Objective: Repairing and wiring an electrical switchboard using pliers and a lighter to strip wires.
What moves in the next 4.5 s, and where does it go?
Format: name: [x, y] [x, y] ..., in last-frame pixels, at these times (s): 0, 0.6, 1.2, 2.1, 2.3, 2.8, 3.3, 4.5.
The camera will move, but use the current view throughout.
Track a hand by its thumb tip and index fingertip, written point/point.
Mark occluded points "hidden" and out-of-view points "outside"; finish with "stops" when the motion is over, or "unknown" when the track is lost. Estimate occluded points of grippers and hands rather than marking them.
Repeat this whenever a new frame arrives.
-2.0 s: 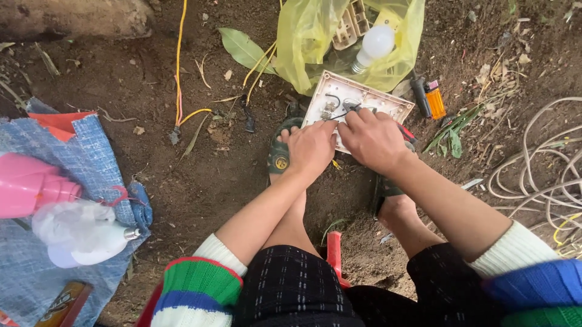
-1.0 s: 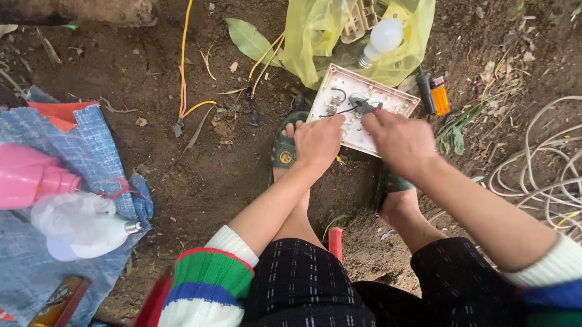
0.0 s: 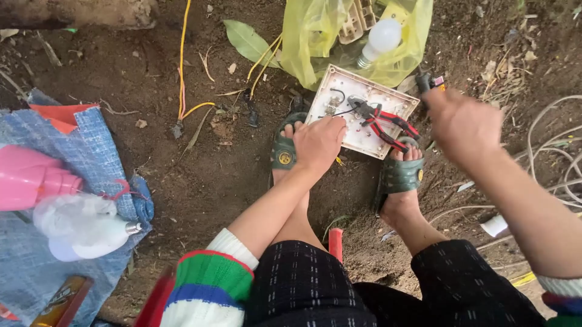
left hand: [344, 130]/[341, 127] [342, 124]/[344, 122] [338, 126]/[340, 125] [344, 128]/[337, 131] [345, 121]/[337, 133] [331, 120]/[333, 128] [333, 126]/[339, 124] [337, 121]/[332, 124]
right hand: [434, 106]/[441, 125] [351, 130]/[349, 125] [349, 130]/[347, 127] [348, 131]/[350, 133] [348, 129]/[351, 134] [344, 129]/[347, 130] stops

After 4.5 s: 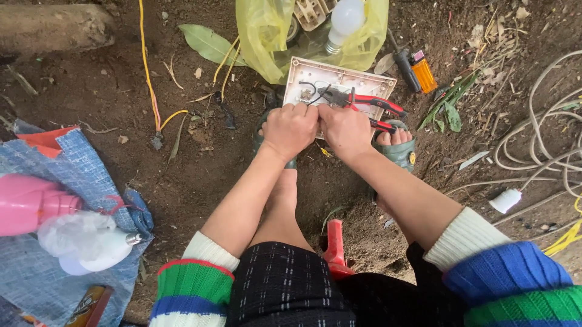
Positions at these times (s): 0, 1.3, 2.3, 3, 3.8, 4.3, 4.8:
left hand: [312, 115]/[307, 119] [297, 125]/[301, 116] [308, 124]/[312, 120] stops
right hand: [324, 119]/[325, 122] [319, 122]/[314, 115] [319, 118]/[313, 116] [322, 117]/[316, 117] [321, 117]/[320, 118] [318, 120]/[317, 121] [319, 120]/[315, 123]

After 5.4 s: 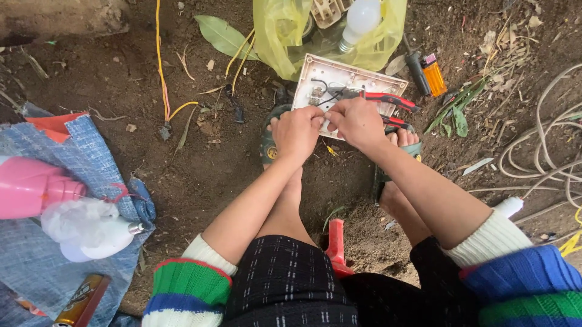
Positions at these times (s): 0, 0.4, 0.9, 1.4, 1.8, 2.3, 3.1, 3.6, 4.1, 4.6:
red and black pliers: [365, 96] [365, 96] [365, 96] [365, 96] [361, 99] [358, 94] [396, 149] [416, 146] [389, 136] [378, 131]
left hand: [320, 119]/[325, 119] [321, 120]/[326, 119] [319, 122]/[322, 118] [318, 121]/[321, 115] [319, 122]/[317, 121] [316, 127]/[317, 107] [316, 149]/[319, 136] [312, 149]/[317, 139] [316, 150]/[318, 140] [324, 145]/[320, 135]
right hand: [330, 117]/[326, 120] [332, 115]/[329, 119] [333, 120]/[329, 119] [338, 118]/[344, 118] [370, 116]/[376, 106] [372, 114]/[376, 102] [398, 173]/[411, 165] [405, 168]/[420, 167] [398, 163]/[392, 145] [396, 161]/[385, 137]

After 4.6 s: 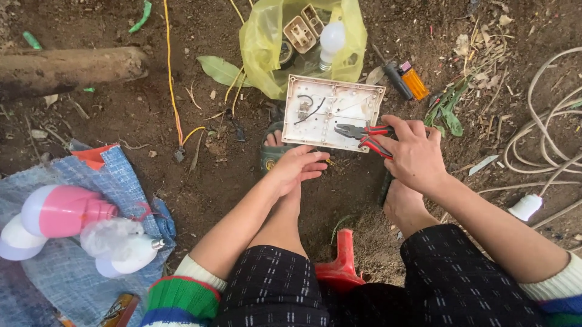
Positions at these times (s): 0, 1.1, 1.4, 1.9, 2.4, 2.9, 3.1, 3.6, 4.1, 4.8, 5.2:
white plastic switchboard: [333, 114] [334, 111] [341, 112] [345, 109] [349, 108] [390, 119] [399, 103] [394, 82] [381, 71] [398, 61] [390, 65]
red and black pliers: [367, 135] [405, 148] stops
orange lighter: [414, 83] [413, 79] [412, 80] [411, 79] [457, 97] [476, 121] [467, 129] [441, 153] [441, 133] [455, 123] [447, 135]
left hand: [319, 153]/[317, 146] [291, 121]/[285, 106] [302, 123]/[302, 111] [310, 123]/[300, 108] [309, 136]/[301, 106] [330, 148]/[326, 118] [335, 136]/[333, 111] [325, 132]/[321, 100] [312, 121]/[308, 91] [322, 89]/[326, 82] [320, 121]/[304, 67]
right hand: [391, 163]/[377, 141] [414, 93]/[426, 82] [418, 93]/[429, 74] [420, 93]/[425, 90] [462, 126]/[469, 95] [458, 101]/[449, 115] [451, 111]/[437, 106] [453, 111]/[428, 80] [445, 101]/[425, 69] [464, 69]/[426, 64] [463, 78]/[432, 61]

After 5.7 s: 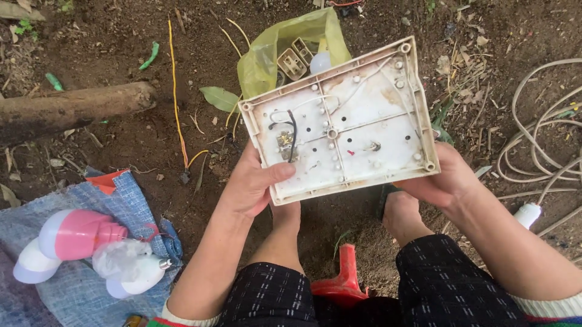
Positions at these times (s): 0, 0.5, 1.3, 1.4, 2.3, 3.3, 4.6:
white plastic switchboard: [340, 125] [328, 128] [328, 132] [329, 132] [349, 64] [320, 100] [333, 127]
orange lighter: [427, 141] [436, 125] [393, 150] [402, 145] [389, 132] [387, 178] [390, 131]
left hand: [295, 171]/[286, 119] [296, 172]/[280, 129] [299, 170]/[285, 122] [292, 157]/[283, 123] [253, 96]/[287, 79] [271, 140]/[263, 99] [305, 157]/[283, 117]
right hand: [406, 144]/[377, 127] [405, 125]/[401, 115] [409, 151]/[381, 140] [409, 152]/[391, 138] [368, 129]/[353, 114] [385, 165]/[370, 162] [378, 127]/[393, 128]

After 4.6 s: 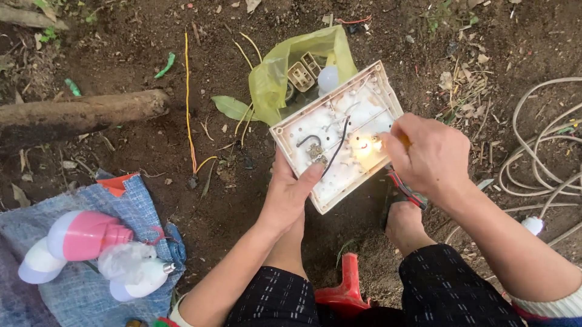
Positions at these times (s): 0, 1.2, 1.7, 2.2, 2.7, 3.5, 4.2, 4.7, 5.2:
white plastic switchboard: [343, 136] [343, 137] [344, 137] [344, 138] [344, 139] [344, 139] [354, 149] [359, 144] [348, 151]
orange lighter: [397, 141] [395, 141] [394, 141] [395, 142] [395, 142] [421, 143] [385, 186] [393, 183] [546, 111]
left hand: [316, 164]/[295, 126] [316, 172]/[293, 130] [316, 175]/[291, 132] [316, 175]/[293, 131] [317, 176]/[292, 132] [314, 173]/[291, 129] [320, 174]/[303, 132] [320, 176]/[307, 133] [312, 169]/[297, 131]
right hand: [386, 137]/[400, 139] [386, 138]/[403, 123] [385, 138]/[402, 125] [384, 139]/[401, 126] [386, 139]/[401, 126] [392, 150]/[406, 120] [378, 165]/[377, 164] [386, 166]/[384, 163] [516, 88]/[533, 90]

